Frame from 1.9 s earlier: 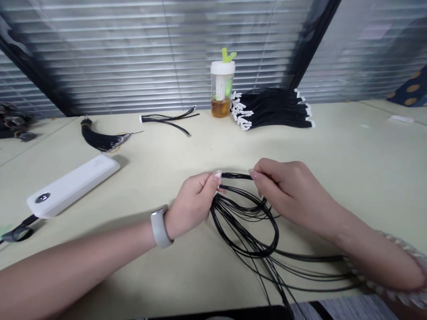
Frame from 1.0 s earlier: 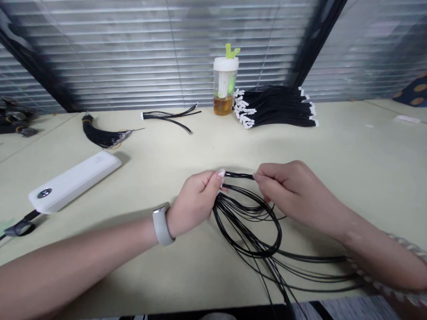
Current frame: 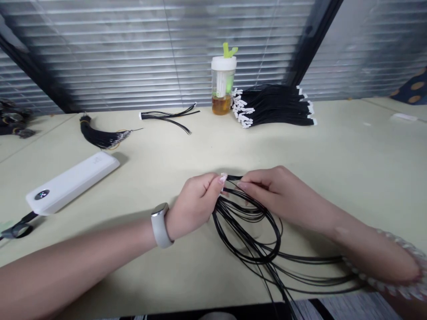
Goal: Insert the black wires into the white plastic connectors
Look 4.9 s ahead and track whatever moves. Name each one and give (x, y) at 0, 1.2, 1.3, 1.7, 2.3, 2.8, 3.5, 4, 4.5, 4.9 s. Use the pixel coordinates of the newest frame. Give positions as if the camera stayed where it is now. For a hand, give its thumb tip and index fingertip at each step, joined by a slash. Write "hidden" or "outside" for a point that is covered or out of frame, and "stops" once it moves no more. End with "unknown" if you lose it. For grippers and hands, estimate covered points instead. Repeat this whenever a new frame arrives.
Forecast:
looped black wire bundle with white connectors: (248, 227) (248, 236) (248, 230) (245, 219) (239, 218) (240, 209) (244, 224) (243, 227) (245, 218) (244, 221)
left hand: (228, 176)/(223, 198) (227, 185)/(223, 204) (227, 179)/(223, 202) (221, 167)/(219, 191) (214, 166)/(215, 186) (211, 163)/(212, 182) (223, 169)/(217, 192) (223, 170)/(215, 193) (221, 168)/(217, 191) (222, 169)/(219, 192)
right hand: (243, 185)/(252, 203) (241, 189)/(247, 200) (241, 186)/(248, 195) (258, 186)/(275, 194) (250, 213)/(265, 231) (232, 195)/(235, 209) (231, 204)/(247, 219) (239, 207)/(245, 220) (288, 153)/(283, 155) (299, 147)/(297, 110)

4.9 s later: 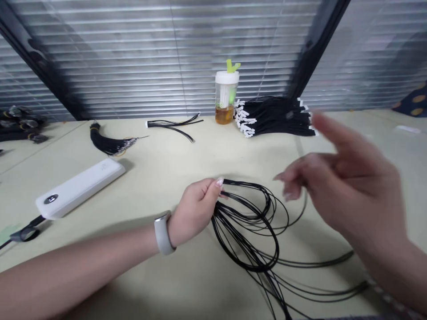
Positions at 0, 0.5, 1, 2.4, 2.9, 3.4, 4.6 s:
looped black wire bundle with white connectors: (246, 232) (244, 234) (244, 238) (244, 249) (243, 241) (241, 233) (246, 233)
left hand: (224, 179)/(221, 201) (223, 179)/(221, 201) (226, 181)/(221, 204) (233, 189)/(225, 213) (225, 179)/(222, 202) (223, 176)/(219, 198) (223, 178)/(218, 201)
right hand: (298, 161)/(295, 127) (252, 194)/(248, 200) (250, 196)/(248, 203) (245, 204)/(246, 213) (249, 201)/(259, 203) (241, 223)/(253, 239) (238, 214)/(249, 229)

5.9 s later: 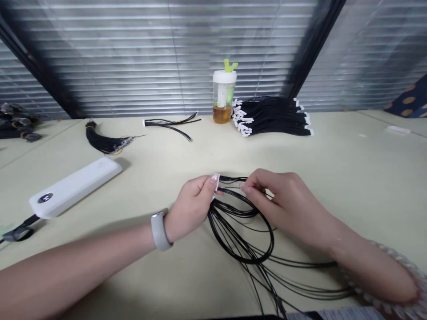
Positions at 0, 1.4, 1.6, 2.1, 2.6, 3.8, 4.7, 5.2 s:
looped black wire bundle with white connectors: (241, 227) (244, 237) (244, 241) (239, 226) (237, 226) (243, 232) (242, 233) (240, 220)
left hand: (220, 175)/(218, 198) (225, 185)/(222, 205) (227, 188)/(224, 208) (220, 174)/(217, 196) (218, 172)/(215, 193) (219, 178)/(217, 196) (221, 178)/(218, 198) (217, 174)/(215, 193)
right hand: (249, 189)/(250, 198) (238, 190)/(244, 204) (237, 194)/(241, 208) (245, 196)/(252, 185) (242, 223)/(262, 244) (223, 212)/(237, 234) (229, 217)/(238, 231) (266, 187)/(261, 192)

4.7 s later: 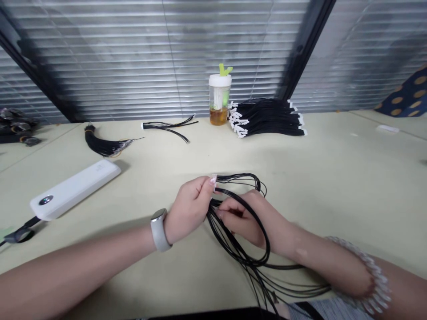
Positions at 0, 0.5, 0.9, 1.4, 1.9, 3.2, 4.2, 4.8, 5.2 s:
looped black wire bundle with white connectors: (238, 229) (236, 218) (236, 219) (236, 222) (236, 223) (236, 233) (236, 239) stops
left hand: (217, 178)/(214, 197) (214, 174)/(212, 192) (215, 173)/(213, 195) (216, 174)/(214, 194) (215, 174)/(213, 195) (222, 180)/(217, 202) (223, 185)/(220, 207) (224, 189)/(218, 209) (223, 185)/(218, 207)
right hand: (225, 215)/(235, 228) (260, 186)/(255, 191) (305, 138)/(294, 132) (242, 182)/(237, 183) (241, 184)/(248, 196) (233, 193)/(234, 199) (230, 195)/(236, 201) (233, 198)/(235, 205) (230, 196)/(233, 201)

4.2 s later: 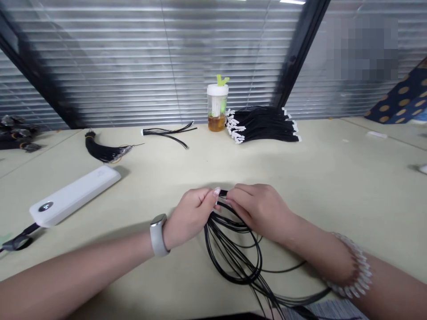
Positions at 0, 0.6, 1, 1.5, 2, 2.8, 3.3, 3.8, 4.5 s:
looped black wire bundle with white connectors: (234, 243) (233, 246) (232, 243) (229, 235) (231, 234) (233, 234) stops
left hand: (221, 190)/(217, 212) (222, 193)/(216, 214) (220, 189)/(216, 211) (214, 181)/(214, 202) (213, 180)/(211, 201) (215, 183)/(213, 203) stops
right hand: (228, 200)/(233, 206) (230, 202)/(232, 209) (228, 201)/(231, 206) (238, 213)/(262, 229) (228, 225)/(245, 235) (226, 217)/(233, 229) (254, 196)/(257, 205) (292, 148)/(291, 129) (236, 189)/(238, 201)

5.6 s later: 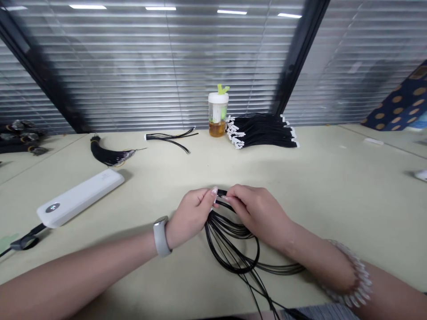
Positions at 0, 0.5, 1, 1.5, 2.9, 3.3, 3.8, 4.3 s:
looped black wire bundle with white connectors: (232, 237) (234, 237) (228, 228) (229, 220) (232, 229) (234, 232) (236, 233) (235, 223)
left hand: (219, 189)/(217, 210) (220, 190)/(218, 210) (214, 181)/(213, 200) (211, 179)/(211, 196) (211, 182)/(208, 201) (209, 184)/(208, 202) (212, 184)/(212, 203) (211, 181)/(213, 199)
right hand: (230, 197)/(233, 206) (228, 194)/(232, 204) (236, 199)/(246, 202) (236, 221)/(260, 232) (224, 222)/(233, 237) (220, 222)/(222, 235) (236, 224)/(243, 233) (274, 154)/(268, 148)

